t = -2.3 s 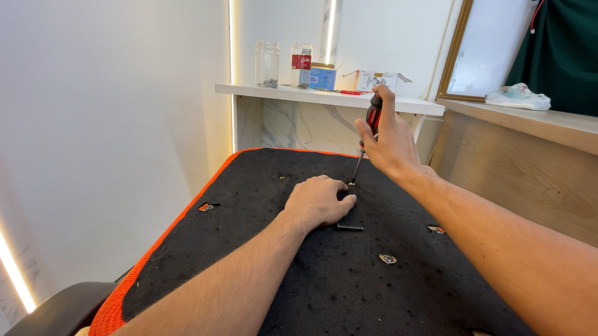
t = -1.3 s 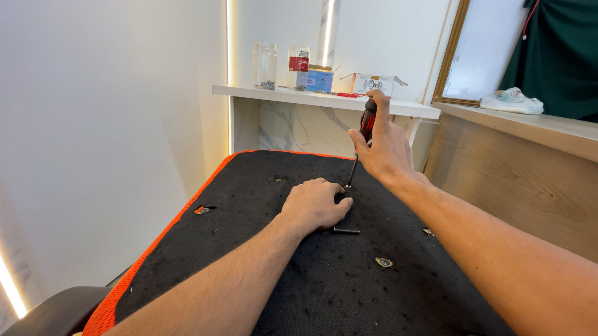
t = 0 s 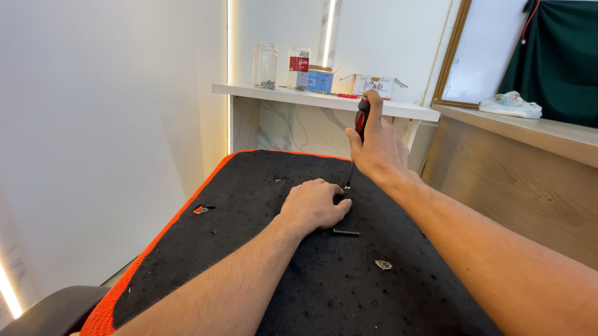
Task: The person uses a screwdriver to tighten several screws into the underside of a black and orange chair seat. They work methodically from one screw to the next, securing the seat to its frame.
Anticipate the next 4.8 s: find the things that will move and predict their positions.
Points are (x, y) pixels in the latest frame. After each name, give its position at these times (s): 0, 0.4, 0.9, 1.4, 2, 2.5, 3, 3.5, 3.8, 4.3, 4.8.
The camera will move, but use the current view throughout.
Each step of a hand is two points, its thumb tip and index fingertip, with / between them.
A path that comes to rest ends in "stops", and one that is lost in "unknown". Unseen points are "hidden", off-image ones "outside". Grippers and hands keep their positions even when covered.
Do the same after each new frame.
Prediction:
right hand: (353, 133)/(372, 95) (355, 128)/(371, 90) (362, 132)/(377, 92) (359, 133)/(383, 94) (358, 139)/(379, 94) (359, 134)/(375, 86) (348, 141)/(358, 94) (345, 130)/(360, 91) (355, 133)/(375, 94) (356, 132)/(368, 91) (351, 129)/(364, 94)

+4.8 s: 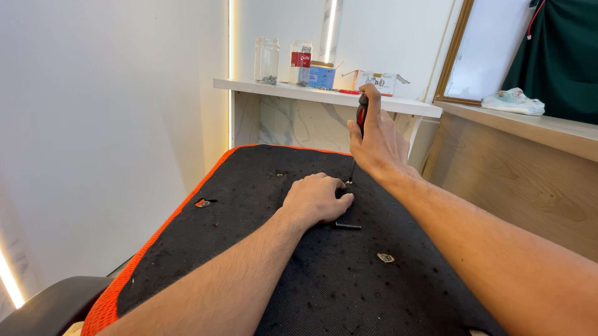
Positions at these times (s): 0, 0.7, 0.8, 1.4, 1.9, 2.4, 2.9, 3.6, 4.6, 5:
red and black screwdriver: (359, 133) (364, 136) (366, 135) (364, 136) (389, 149) (417, 179) (421, 179) (420, 181) (418, 178) (412, 172)
black screw: (349, 226) (349, 226) (349, 226) (349, 226) (349, 226) (349, 226) (352, 220) (353, 215) (345, 188) (276, 170)
left hand: (349, 198)/(339, 186) (348, 198)/(338, 187) (349, 199)/(339, 187) (349, 199)/(338, 187) (349, 199)/(338, 189) (365, 195)/(347, 174) (343, 227)/(334, 210) (344, 211)/(335, 205) (342, 184)/(334, 182) (274, 162)/(276, 157)
right hand: (353, 125)/(367, 89) (359, 127)/(374, 93) (366, 123)/(381, 81) (359, 128)/(376, 92) (390, 139)/(426, 110) (430, 171)/(471, 171) (436, 174)/(473, 176) (433, 176)/(470, 176) (431, 169)/(470, 169) (425, 163)/(469, 156)

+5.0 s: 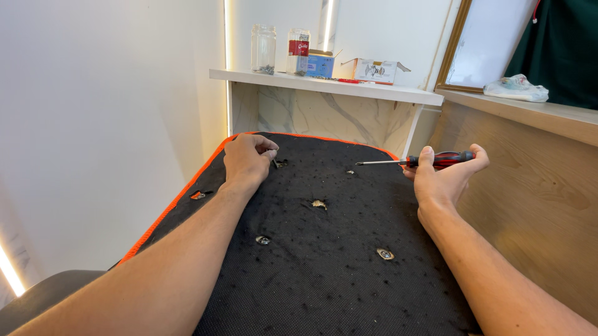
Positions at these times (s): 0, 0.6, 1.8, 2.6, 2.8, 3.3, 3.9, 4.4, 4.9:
red and black screwdriver: (414, 161) (405, 165) (401, 166) (369, 144) (337, 122) (305, 117) (303, 118) stops
black screw: (275, 161) (280, 159) (283, 164) stops
left hand: (273, 153)/(275, 148) (279, 155)/(283, 149) (256, 168)/(225, 158) (287, 180)/(285, 158) (288, 178)/(289, 165) stops
right hand: (428, 152)/(473, 145) (416, 153)/(455, 142) (410, 158)/(443, 146) (375, 138)/(414, 108) (342, 115)/(376, 77) (305, 106)/(329, 60) (300, 111)/(315, 66) (295, 116)/(306, 68) (294, 113)/(310, 69)

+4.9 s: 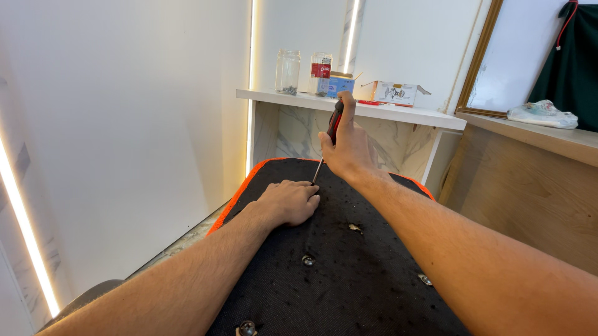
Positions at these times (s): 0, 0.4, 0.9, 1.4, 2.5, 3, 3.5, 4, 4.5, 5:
red and black screwdriver: (328, 141) (333, 144) (328, 141) (326, 141) (320, 141) (315, 141) (320, 140) (319, 140) (320, 139) (325, 140)
right hand: (323, 136)/(342, 96) (332, 142)/(356, 99) (323, 137)/(341, 89) (321, 140)/(342, 91) (318, 143)/(336, 93) (306, 140)/(320, 93) (317, 137)/(334, 85) (323, 149)/(326, 91) (315, 131)/(330, 93) (324, 138)/(340, 92)

